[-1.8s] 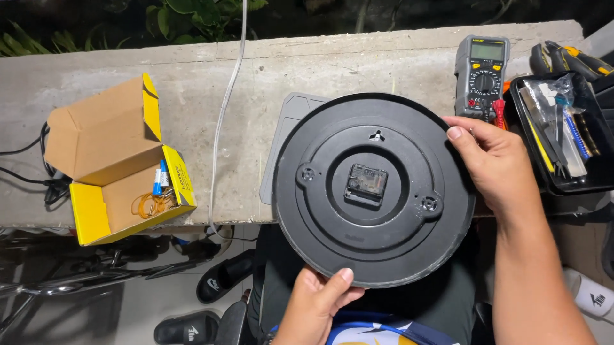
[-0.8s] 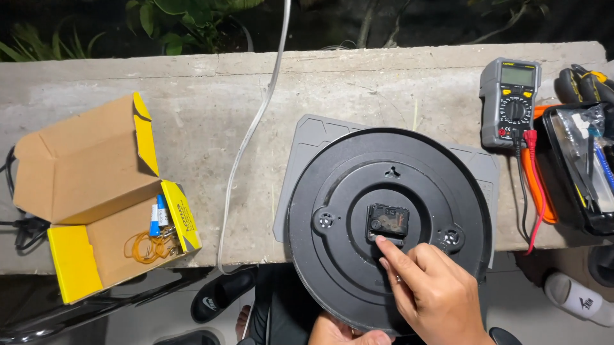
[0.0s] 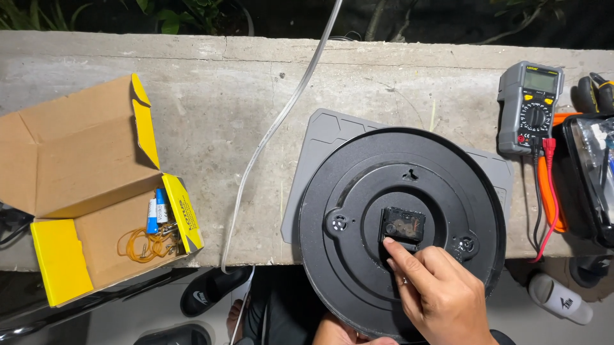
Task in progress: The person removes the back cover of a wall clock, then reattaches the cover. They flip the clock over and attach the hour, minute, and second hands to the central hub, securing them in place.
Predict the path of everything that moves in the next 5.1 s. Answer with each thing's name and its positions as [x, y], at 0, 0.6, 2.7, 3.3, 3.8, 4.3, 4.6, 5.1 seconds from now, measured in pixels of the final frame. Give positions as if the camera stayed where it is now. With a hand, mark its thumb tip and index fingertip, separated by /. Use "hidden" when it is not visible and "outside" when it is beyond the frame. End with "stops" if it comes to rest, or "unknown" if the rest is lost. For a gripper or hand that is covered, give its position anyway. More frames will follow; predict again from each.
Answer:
round wall clock: [401, 235] [403, 234] [390, 227] [379, 226] [435, 244] [440, 236] [433, 264] [423, 252]
thin clock second hand: hidden hidden hidden hidden hidden [479, 198] [448, 237] [432, 232]
long black clock minute hand: hidden hidden hidden hidden hidden [423, 142] [404, 196] [396, 202]
short black clock hour hand: hidden hidden hidden hidden hidden [485, 165] [458, 208] [443, 206]
left hand: [396, 343]/[383, 277] [398, 342]/[383, 274] [390, 298]/[399, 293] [385, 318]/[417, 276] outside/[472, 291] outside/[324, 215] [302, 275]/[340, 226] [307, 253]/[337, 216]
right hand: [399, 259]/[389, 241] [397, 258]/[388, 238] outside/[613, 225] outside [543, 244]/[523, 221] [487, 278]/[477, 262] [492, 279]/[477, 270] [497, 243]/[502, 217]

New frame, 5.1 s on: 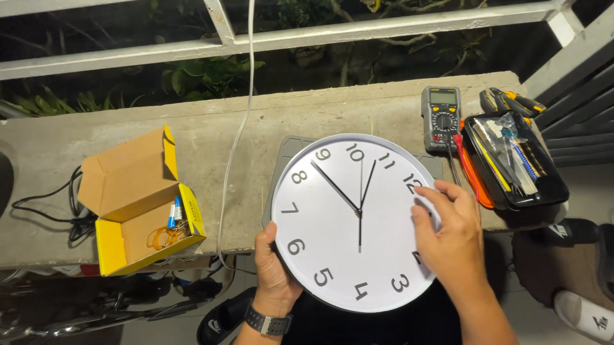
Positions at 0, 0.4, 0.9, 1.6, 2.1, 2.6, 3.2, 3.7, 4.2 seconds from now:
thin clock second hand: [361, 203] [357, 199] [356, 197] [346, 197] [342, 207] [337, 201] stops
long black clock minute hand: [336, 187] [331, 184] [327, 181] [316, 195] [319, 222] [314, 225] stops
short black clock hour hand: [368, 185] [364, 183] [359, 179] [342, 178] [335, 194] stops
left hand: [271, 223]/[298, 204] [277, 213]/[299, 203] [281, 219]/[275, 210] [297, 263]/[280, 246] [324, 285]/[315, 290] [335, 253]/[326, 258] [348, 225]/[356, 200] [364, 257]/[357, 236] [376, 257]/[358, 228]
right hand: [419, 212]/[418, 191] [433, 195]/[424, 181] [433, 190]/[422, 175] [399, 152]/[396, 146] [374, 147]/[366, 144] [365, 214]/[362, 209] [364, 215]/[362, 214] [363, 216]/[373, 222] [365, 215]/[376, 222]

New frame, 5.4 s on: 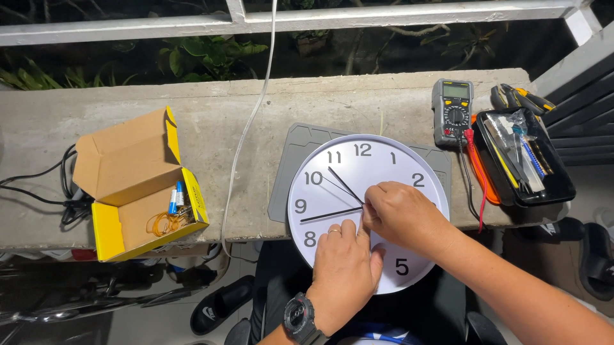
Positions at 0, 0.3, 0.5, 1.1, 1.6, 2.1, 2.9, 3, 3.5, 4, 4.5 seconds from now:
thin clock second hand: [343, 193] [360, 192] [371, 191] [348, 192] [321, 195] [314, 190] [263, 125] [263, 122] [262, 114] [258, 130] [258, 130]
left hand: [381, 250]/[364, 222] [381, 260]/[367, 227] [363, 268]/[357, 255] [301, 237]/[306, 238] [317, 203]/[320, 206] [315, 191]/[315, 194] [253, 137]/[253, 152] [252, 133]/[253, 141] [242, 137]/[255, 137] [307, 160]/[304, 156] [342, 227]/[344, 223]
right hand: [374, 208]/[382, 211] [381, 206]/[387, 207] [389, 209]/[393, 210] [361, 220]/[361, 222] [325, 212]/[325, 216] [321, 211]/[318, 209] [386, 222]/[382, 219] [386, 224]/[382, 219] [385, 226]/[380, 222] [392, 229]/[387, 225] [384, 217]/[382, 214]

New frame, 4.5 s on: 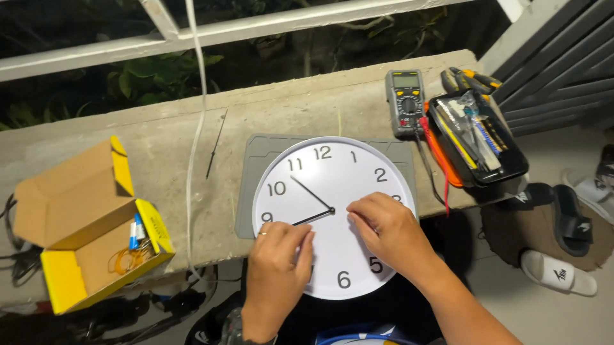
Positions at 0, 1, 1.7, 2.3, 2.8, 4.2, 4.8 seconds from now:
long black clock minute hand: [309, 219] [302, 224] [316, 214] [316, 214] [316, 214] [316, 214] [327, 210]
metal tweezers: hidden hidden hidden hidden [472, 120] [363, 217] [348, 212]
left hand: [309, 235]/[310, 230] [357, 263]/[349, 237] [363, 258]/[354, 240] [370, 256]/[359, 244] [368, 262]/[356, 251] [322, 224]/[322, 207] [330, 211]/[332, 205]
right hand: [352, 217]/[350, 214] [350, 215]/[354, 217] [471, 163]/[466, 161] [467, 144]/[467, 130] [466, 124]/[462, 126] [369, 220]/[362, 214] [358, 214]/[354, 214]

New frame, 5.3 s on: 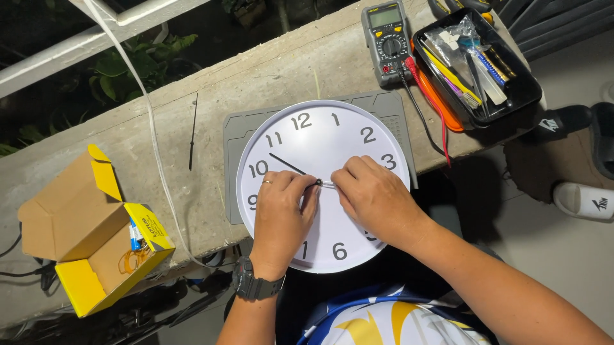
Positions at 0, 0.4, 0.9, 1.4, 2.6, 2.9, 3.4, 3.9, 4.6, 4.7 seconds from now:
long black clock minute hand: [310, 186] [310, 186] [311, 185] [311, 186] [310, 187] [310, 188] [310, 187] [298, 186] [224, 163] [210, 153]
left hand: [313, 186]/[314, 183] [314, 185]/[314, 183] [315, 185]/[315, 183] [313, 185]/[314, 182] [311, 186]/[314, 184] [312, 186]/[314, 183] [312, 186]/[314, 183] [300, 181]/[304, 178] [222, 172]/[227, 153] [207, 161]/[210, 142]
right hand: [342, 185]/[340, 188] [341, 185]/[338, 187] [337, 183]/[332, 185] [336, 184]/[334, 188] [337, 185]/[338, 189] [334, 183]/[336, 189] [334, 183]/[338, 189] [331, 180]/[336, 185] [338, 185]/[335, 178] [336, 186]/[332, 180]

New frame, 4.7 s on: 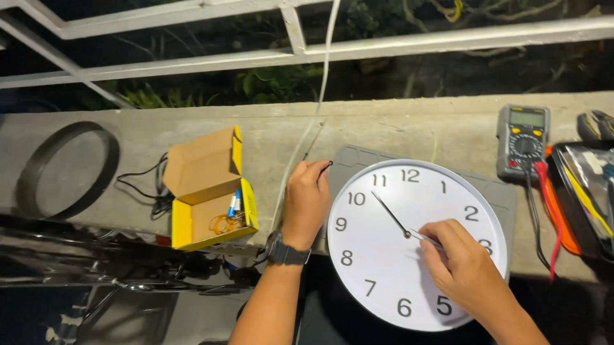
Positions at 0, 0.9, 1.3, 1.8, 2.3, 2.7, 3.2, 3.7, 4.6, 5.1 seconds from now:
long black clock minute hand: [324, 170] [311, 163] stops
short black clock hour hand: [390, 213] [390, 213] [398, 224] [400, 223] [400, 218] [404, 221] [404, 221] [407, 222] [311, 158] [301, 177]
metal tweezers: [428, 241] [429, 238] [421, 237] [418, 238] [415, 236] [415, 238] [415, 238] [418, 236] [439, 234] [461, 244]
left hand: [320, 175]/[329, 161] [384, 232]/[392, 223] [399, 229]/[406, 228] [400, 229]/[406, 229] [403, 231]/[408, 232] [406, 231]/[410, 233] [407, 230]/[408, 232] [406, 228]/[406, 228] [309, 163]/[309, 149] [374, 249]/[377, 240]
right hand: [425, 246]/[422, 239] [431, 246]/[429, 235] [431, 241]/[426, 236] [428, 241]/[423, 238] [426, 239]/[421, 242] [428, 239]/[423, 245] [434, 240]/[426, 247] [435, 237]/[428, 244] [452, 249]/[438, 223] [473, 257]/[458, 237]

